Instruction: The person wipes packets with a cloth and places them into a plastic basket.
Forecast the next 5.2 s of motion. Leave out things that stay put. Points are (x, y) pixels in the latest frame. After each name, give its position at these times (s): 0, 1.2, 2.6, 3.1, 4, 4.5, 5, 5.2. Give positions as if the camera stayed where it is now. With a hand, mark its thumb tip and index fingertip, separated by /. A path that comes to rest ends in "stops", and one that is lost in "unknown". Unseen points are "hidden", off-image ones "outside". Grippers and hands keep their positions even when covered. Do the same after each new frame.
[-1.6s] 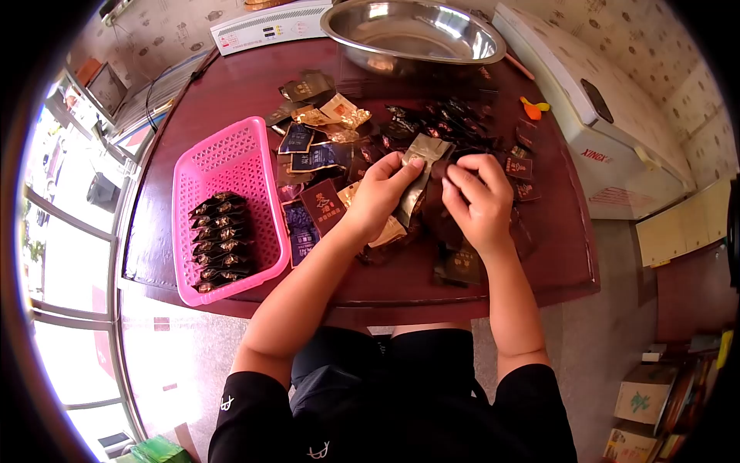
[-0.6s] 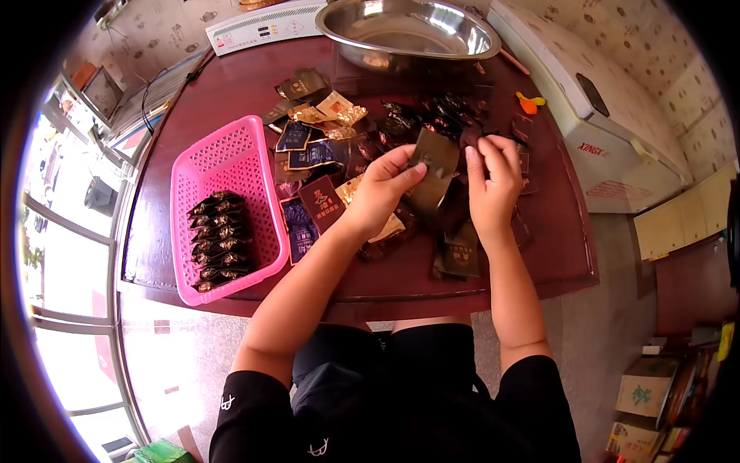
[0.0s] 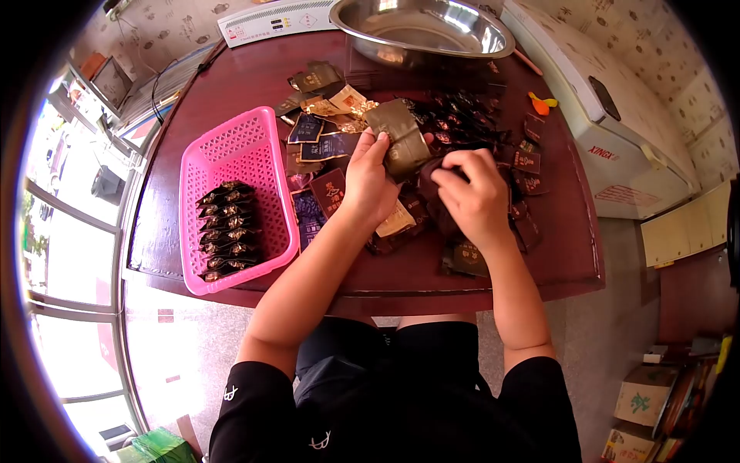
dark brown cloth: (435, 191) (412, 185) (456, 140) (478, 153) (483, 145) (419, 165) (483, 129) (499, 140)
olive-brown foil packet: (399, 137) (421, 144) (451, 186) (412, 137) (467, 200) (400, 132) (456, 185) (433, 198)
left hand: (386, 131)/(399, 115) (380, 134)/(439, 137) (456, 187)/(469, 178) (383, 125)/(423, 117) (473, 212)/(477, 187) (381, 130)/(404, 120) (444, 164)/(460, 173) (412, 187)/(432, 195)
right hand: (445, 181)/(440, 174) (418, 201)/(410, 193) (459, 161)/(465, 127) (468, 174)/(479, 137) (489, 152)/(498, 122) (438, 187)/(423, 167) (483, 159)/(483, 136) (505, 158)/(509, 132)

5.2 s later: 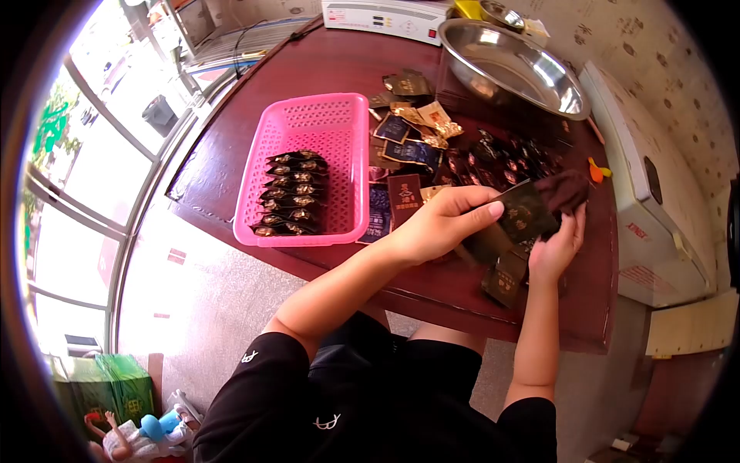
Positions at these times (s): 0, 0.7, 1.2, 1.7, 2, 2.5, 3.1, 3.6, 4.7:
dark brown cloth: (563, 191) (527, 204) (560, 221) (568, 223) (560, 222) (558, 222) (566, 215) (592, 213) (492, 182)
olive-brown foil packet: (509, 222) (312, 153) (318, 145) (309, 145) (310, 149) stops
olive-brown foil packet: (505, 278) (505, 278) (505, 278) (505, 278) (505, 278) (505, 278) (516, 273) (519, 206) (529, 179)
left hand: (501, 208)/(510, 220) (306, 140)/(309, 140) (307, 145)/(314, 136) (294, 140)/(302, 139) (292, 143)/(305, 142) (285, 144)/(308, 133) (517, 271)/(511, 249) (513, 203)/(511, 179) (470, 165)/(513, 169)
right hand: (564, 208)/(572, 187) (554, 210)/(559, 188) (605, 210)/(603, 186) (617, 213)/(614, 189) (610, 210)/(606, 184) (606, 209)/(602, 185) (590, 204)/(583, 186) (609, 220)/(615, 196) (491, 210)/(489, 184)

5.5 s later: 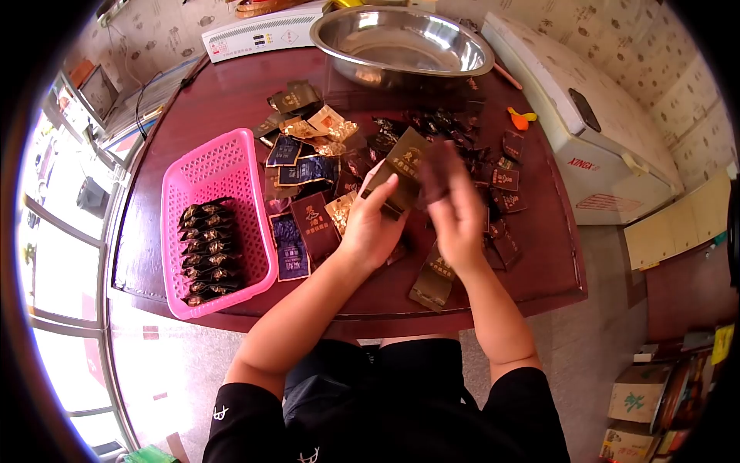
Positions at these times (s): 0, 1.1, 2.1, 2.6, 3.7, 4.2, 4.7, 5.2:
dark brown cloth: (435, 171) (421, 210) (436, 210) (455, 183) (428, 206) (438, 194) (422, 199) (450, 182)
olive-brown foil packet: (400, 169) (403, 201) (412, 198) (396, 167) (402, 173) (408, 180) (397, 172) (414, 195)
left hand: (380, 172)/(396, 160) (408, 208)/(417, 180) (403, 203)/(413, 183) (373, 159)/(383, 155) (400, 175)/(394, 163) (407, 182)/(400, 171) (389, 173)/(388, 164) (418, 189)/(424, 178)
right hand: (434, 192)/(440, 153) (433, 204)/(426, 188) (448, 188)/(445, 177) (456, 188)/(457, 164) (424, 208)/(422, 193) (444, 194)/(445, 174) (421, 211)/(420, 195) (455, 181)/(460, 164)

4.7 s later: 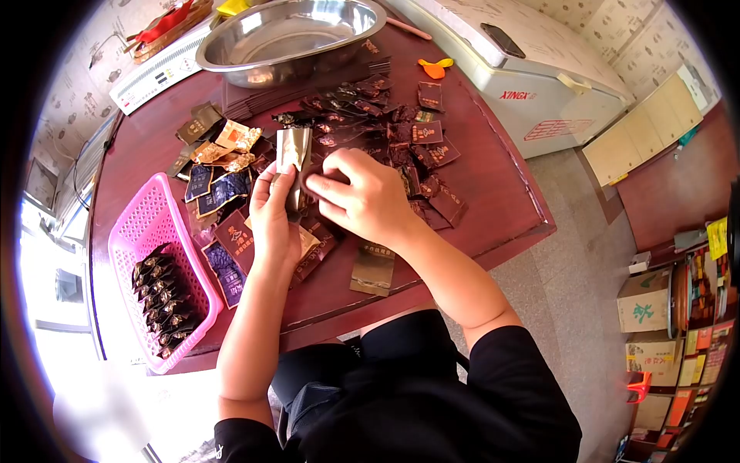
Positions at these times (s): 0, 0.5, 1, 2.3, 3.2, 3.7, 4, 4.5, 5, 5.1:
dark brown cloth: (320, 185) (344, 158) (339, 172) (286, 192) (289, 176) (376, 161) (281, 195) (321, 165) (336, 178) (334, 175)
olive-brown foil packet: (294, 166) (314, 184) (289, 179) (280, 165) (291, 169) (298, 171) (273, 161) (287, 148) (207, 155) (138, 179)
left hand: (286, 170)/(285, 161) (315, 176)/(321, 163) (286, 167)/(288, 154) (238, 175)/(291, 150) (254, 177)/(302, 147) (286, 166)/(318, 153) (248, 176)/(295, 155) (301, 174)/(286, 149) (191, 182)/(186, 163) (128, 209)/(132, 173)
right hand: (326, 198)/(315, 183) (350, 155)/(348, 135) (341, 161)/(339, 145) (293, 215)/(284, 181) (294, 208)/(289, 173) (394, 117)/(380, 112) (292, 233)/(275, 191) (316, 173)/(320, 141) (337, 166)/(333, 140) (336, 168)/(332, 141)

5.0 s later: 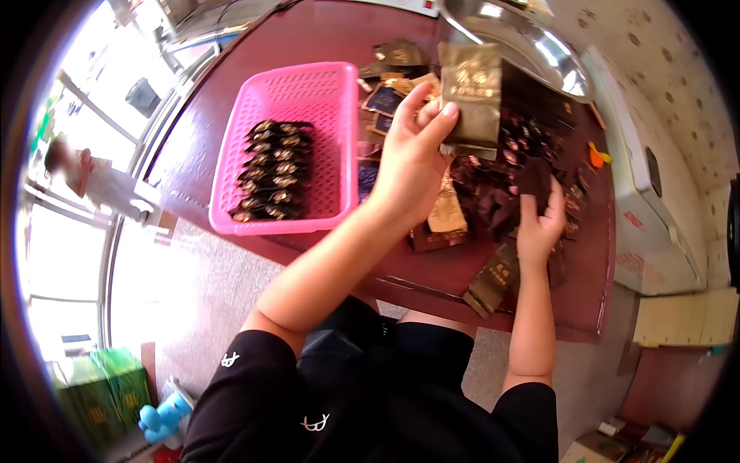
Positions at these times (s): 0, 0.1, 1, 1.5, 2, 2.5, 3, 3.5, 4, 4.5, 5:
dark brown cloth: (520, 194) (521, 192) (513, 198) (511, 197) (509, 198) (534, 192) (567, 203) (488, 185) (534, 180) (525, 210) (510, 208)
olive-brown foil packet: (471, 100) (436, 63) (298, 97) (287, 109) (289, 120) stops
olive-brown foil packet: (493, 280) (493, 280) (493, 280) (493, 280) (493, 280) (493, 280) (526, 270) (481, 141) (505, 199) (495, 178) (488, 212)
left hand: (452, 108)/(434, 84) (407, 74)/(417, 50) (283, 100)/(294, 68) (272, 105)/(275, 96) (280, 109)/(279, 110) (414, 192)/(442, 159) (506, 294)/(526, 255) (476, 146)/(509, 144) (512, 196)/(507, 234) (466, 137)/(515, 170) (495, 170)/(504, 201)
right hand: (528, 188)/(538, 167) (527, 188)/(537, 167) (526, 194)/(535, 170) (524, 196)/(532, 168) (521, 194)/(530, 168) (558, 191)/(568, 173) (613, 204)/(613, 177) (485, 236)/(483, 192) (535, 179)/(558, 161) (534, 197)/(537, 187) (510, 197)/(517, 179)

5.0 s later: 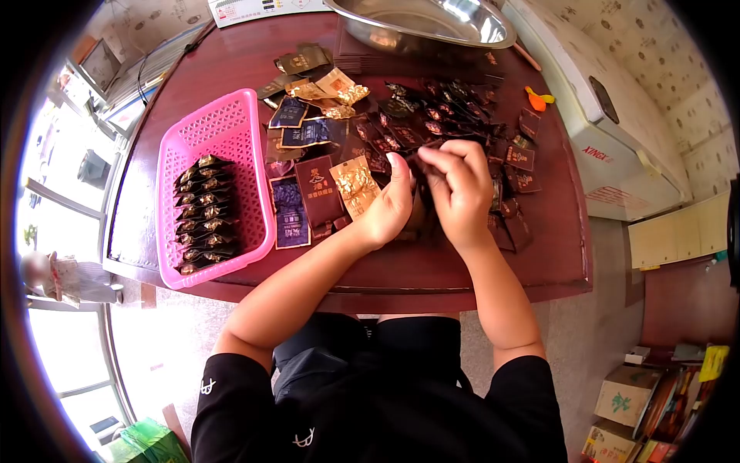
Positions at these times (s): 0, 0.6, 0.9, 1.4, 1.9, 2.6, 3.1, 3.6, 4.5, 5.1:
dark brown cloth: (430, 185) (421, 197) (433, 186) (397, 202) (418, 201) (451, 188) (423, 203) (390, 182) (424, 193) (433, 166)
olive-brown foil packet: (414, 194) (413, 157) (404, 156) (382, 150) (394, 157) (421, 183) (401, 158) (368, 147) (383, 133) (422, 189)
left hand: (402, 150)/(431, 178) (366, 132)/(430, 154) (368, 129)/(421, 141) (348, 127)/(395, 128) (384, 130)/(403, 141) (414, 152)/(410, 172) (387, 126)/(396, 149) (363, 130)/(379, 139) (351, 115)/(406, 112) (418, 161)/(439, 187)
right hand: (429, 173)/(426, 153) (418, 193)/(411, 178) (437, 169)/(435, 145) (395, 213)/(388, 203) (417, 209)/(411, 194) (444, 164)/(453, 153) (417, 200)/(418, 184) (393, 200)/(394, 172) (442, 174)/(445, 149) (446, 151)/(446, 130)

